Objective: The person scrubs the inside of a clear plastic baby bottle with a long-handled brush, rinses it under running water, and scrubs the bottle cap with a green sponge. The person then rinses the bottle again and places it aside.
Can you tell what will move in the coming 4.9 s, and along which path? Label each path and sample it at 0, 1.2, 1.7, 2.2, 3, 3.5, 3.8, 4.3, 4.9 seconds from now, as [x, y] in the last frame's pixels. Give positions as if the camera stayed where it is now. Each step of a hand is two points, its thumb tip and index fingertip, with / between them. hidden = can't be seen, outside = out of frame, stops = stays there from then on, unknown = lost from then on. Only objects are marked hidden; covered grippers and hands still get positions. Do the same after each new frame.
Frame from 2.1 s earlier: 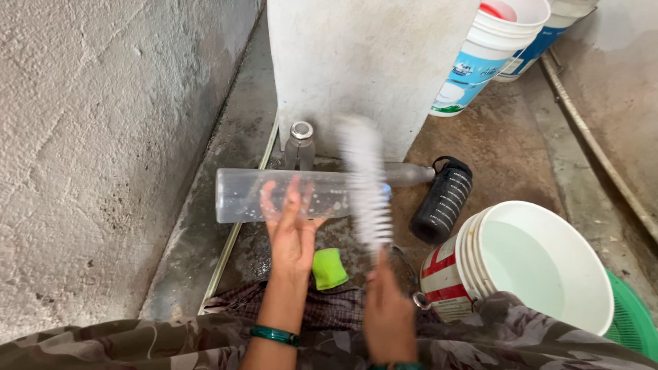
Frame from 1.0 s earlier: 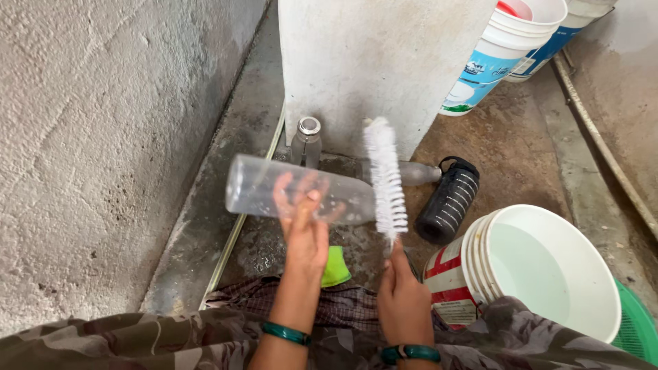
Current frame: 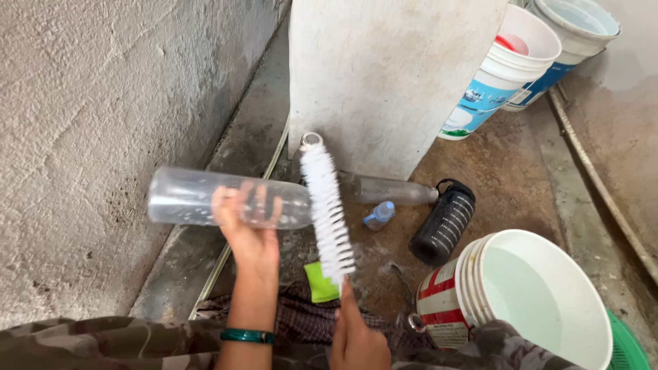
large clear plastic bottle: [236, 201] [284, 211] [276, 197] [278, 185] [292, 172] [285, 176] [304, 161] [306, 187] [349, 211]
white long-handled bottle brush: [332, 236] [340, 245] [352, 253] [366, 218] [378, 203] [324, 271] [376, 225] [360, 227] [388, 273]
left hand: [234, 195]/[231, 190] [276, 195]/[298, 197] [280, 193]/[271, 194] [327, 195]/[295, 176] [338, 196]/[318, 170] [309, 190]/[307, 178] [338, 194]/[302, 168] [338, 201]/[299, 182] [362, 220]/[341, 209]
right hand: [341, 308]/[347, 272] [369, 318]/[377, 282] [381, 304]/[385, 263] [369, 289]/[377, 239] [382, 267]/[390, 217] [348, 311]/[348, 275] [384, 275]/[389, 255] [383, 266]/[387, 248] [480, 230]/[469, 231]

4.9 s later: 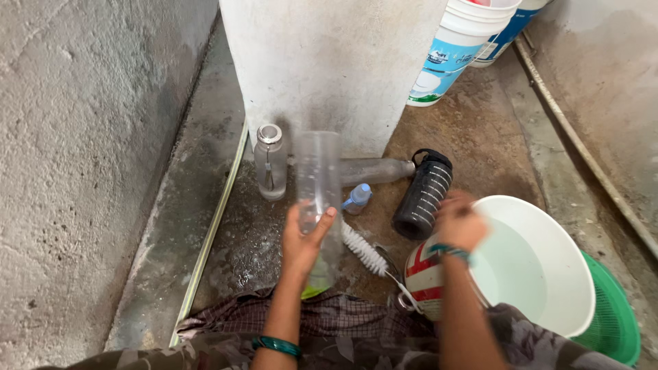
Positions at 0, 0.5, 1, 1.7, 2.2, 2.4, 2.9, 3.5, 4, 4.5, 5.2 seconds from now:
large clear plastic bottle: [319, 208] [334, 225] [310, 217] [294, 226] [319, 213] [333, 211] [350, 195] [347, 199] [333, 213] [344, 207] [357, 185]
left hand: [333, 215]/[311, 205] [352, 239]/[322, 211] [322, 208]/[302, 201] [266, 217]/[295, 216] [312, 200]/[310, 205] [336, 201]/[319, 210] [366, 224]/[337, 184] [364, 215]/[333, 183] [313, 199]/[327, 207] [322, 195]/[341, 201] [341, 174]/[340, 171]
right hand: [458, 206]/[447, 208] [519, 215]/[515, 212] [419, 146]/[401, 153] [525, 188]/[519, 184] [502, 187]/[486, 185] [439, 164]/[416, 176] [516, 255]/[502, 258] [469, 146]/[448, 149] [503, 250]/[488, 246] [396, 188]/[393, 174] [427, 187]/[418, 177]

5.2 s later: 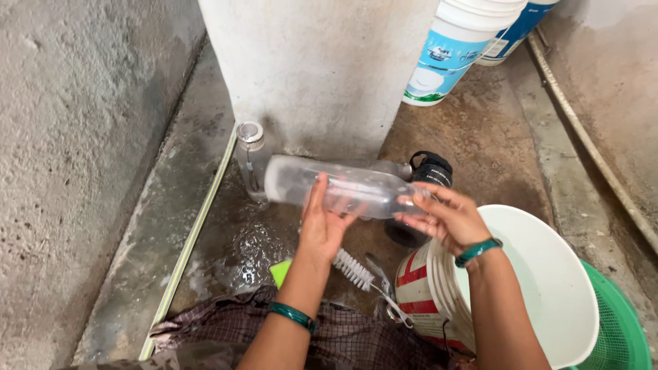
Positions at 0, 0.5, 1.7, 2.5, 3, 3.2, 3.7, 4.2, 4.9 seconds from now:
large clear plastic bottle: [344, 190] [342, 184] [277, 192] [344, 220] [349, 219] [350, 221] [344, 220] [329, 209] [315, 207]
left hand: [325, 178]/[328, 174] [358, 181]/[326, 163] [226, 180]/[261, 166] [332, 200]/[352, 215] [340, 197]/[358, 211] [339, 203]/[352, 219] [333, 201]/[346, 220] [318, 193]/[329, 201] [227, 172]/[229, 167]
right hand: [420, 195]/[412, 183] [506, 263]/[494, 266] [328, 259]/[318, 232] [498, 250]/[485, 250] [447, 190]/[423, 203] [474, 202]/[455, 208] [497, 219]/[474, 212] [371, 182]/[390, 190] [409, 174]/[403, 179]

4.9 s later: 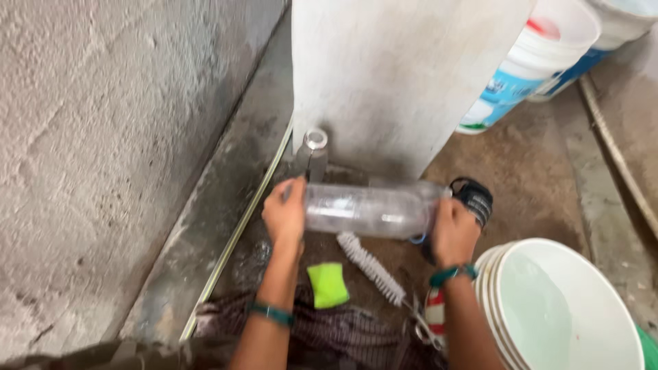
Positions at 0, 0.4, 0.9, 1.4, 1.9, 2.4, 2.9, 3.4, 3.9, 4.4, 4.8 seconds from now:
large clear plastic bottle: [370, 211] [397, 213] [305, 204] [360, 220] [347, 170] [366, 153] [384, 222] [348, 219] [328, 208] [316, 216] [317, 208]
left hand: [296, 167]/[296, 163] [315, 181]/[320, 180] [278, 182]/[283, 185] [323, 201]/[315, 180] [385, 213]/[356, 158] [402, 192]/[363, 153] [401, 223]/[376, 207] [355, 207]/[345, 210] [340, 211]/[335, 190] [333, 206]/[314, 209] [306, 175]/[295, 173]
right hand: [464, 192]/[454, 196] [482, 205]/[468, 201] [481, 213]/[469, 209] [400, 217]/[399, 215] [378, 221]/[363, 214] [420, 220]/[415, 213] [530, 287]/[522, 278] [424, 228]/[411, 228] [390, 269]/[375, 255] [372, 264]/[378, 252] [370, 272]/[372, 260]

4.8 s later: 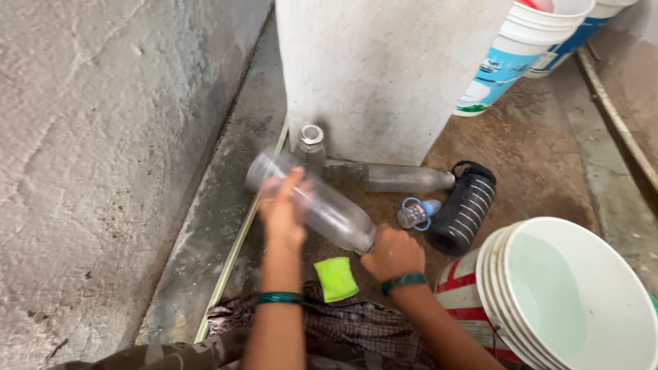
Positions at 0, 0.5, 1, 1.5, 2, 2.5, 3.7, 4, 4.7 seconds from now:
large clear plastic bottle: [315, 203] [333, 183] [328, 197] [375, 179] [408, 206] [362, 202] [362, 214] [365, 213] [322, 213]
left hand: [300, 172]/[289, 171] [338, 180]/[318, 167] [262, 134]/[271, 143] [388, 173]/[343, 144] [427, 230]/[403, 176] [375, 196]/[341, 171] [315, 204]/[337, 216] [320, 205]/[337, 218] [275, 200]/[295, 204]
right hand: [373, 262]/[374, 250] [358, 268]/[359, 265] [381, 281]/[376, 269] [490, 208]/[489, 184] [542, 224]/[527, 213] [549, 195]/[528, 192] [545, 275]/[530, 273] [534, 207]/[508, 201] [359, 244]/[350, 238]

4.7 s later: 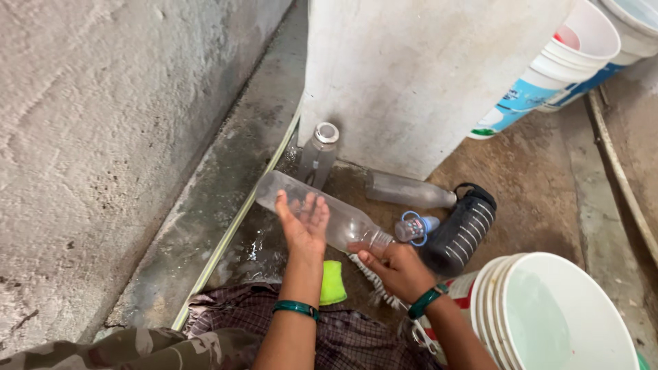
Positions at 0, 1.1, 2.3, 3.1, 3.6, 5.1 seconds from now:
large clear plastic bottle: [325, 216] [419, 209] [299, 180] [286, 186] [325, 191] [397, 231]
left hand: [278, 195]/[296, 201] [348, 201]/[326, 191] [230, 148]/[227, 139] [216, 171]/[248, 129] [296, 149]/[267, 120] [409, 260]/[412, 208]
right hand: [361, 255]/[352, 247] [483, 202]/[482, 194] [361, 225]/[345, 219] [363, 235]/[334, 236] [388, 216]/[378, 242] [553, 286]/[530, 269]

